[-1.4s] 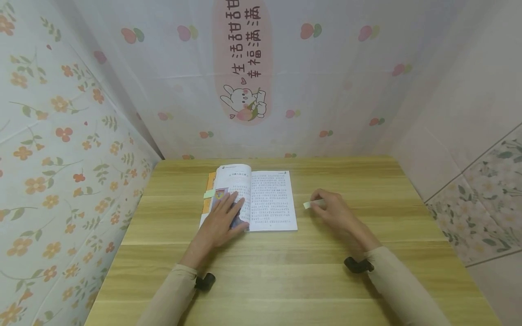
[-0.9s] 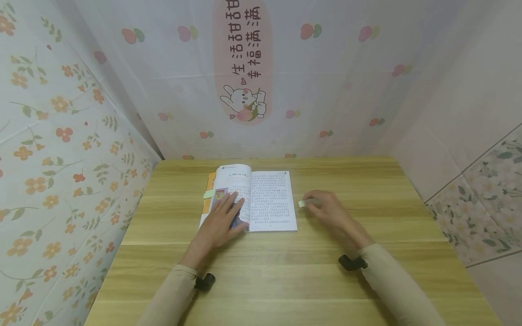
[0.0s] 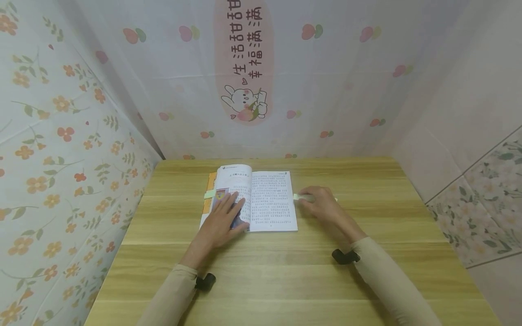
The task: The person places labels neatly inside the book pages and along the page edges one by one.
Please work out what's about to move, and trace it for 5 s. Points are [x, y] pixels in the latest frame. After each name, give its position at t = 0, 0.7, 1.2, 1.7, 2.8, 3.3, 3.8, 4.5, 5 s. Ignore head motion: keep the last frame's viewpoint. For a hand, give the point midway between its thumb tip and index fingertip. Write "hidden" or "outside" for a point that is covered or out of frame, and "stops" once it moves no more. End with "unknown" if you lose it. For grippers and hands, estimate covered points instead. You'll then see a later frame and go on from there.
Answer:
pale green sticky label: [302, 197] [300, 192] [297, 190] [295, 190] [291, 187] stops
right hand: [302, 198] [300, 192] [298, 190] [296, 190] [292, 188] stops

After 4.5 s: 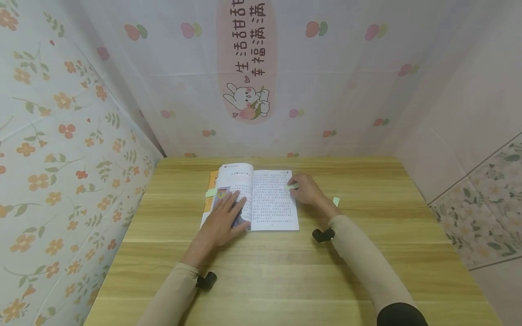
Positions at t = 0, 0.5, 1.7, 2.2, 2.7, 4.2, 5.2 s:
right hand: [294, 188] [294, 188] [290, 195] [289, 197] [287, 196] [289, 197] [296, 197]

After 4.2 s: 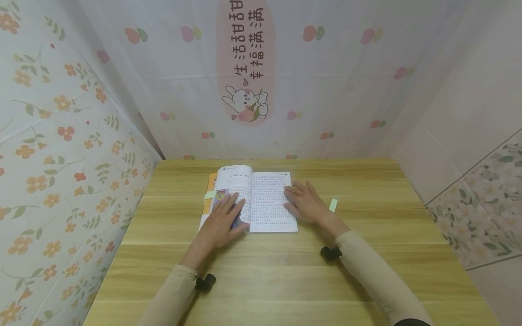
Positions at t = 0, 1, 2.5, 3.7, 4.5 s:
right hand: [287, 198] [294, 199] [306, 209] [288, 204] [273, 205]

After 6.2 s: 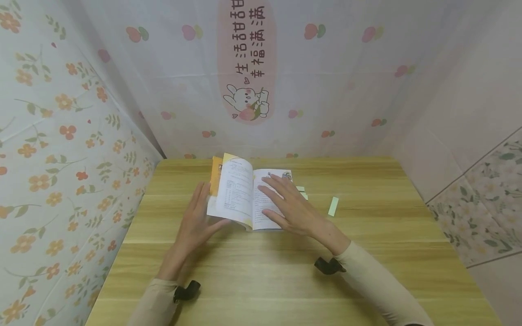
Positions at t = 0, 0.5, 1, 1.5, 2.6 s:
paperback book: [250, 196] [258, 195] [267, 198] [270, 198] [271, 199]
left hand: [221, 203] [236, 199] [256, 201] [262, 208] [261, 216]
right hand: [264, 199] [262, 194] [261, 193] [279, 209] [292, 219]

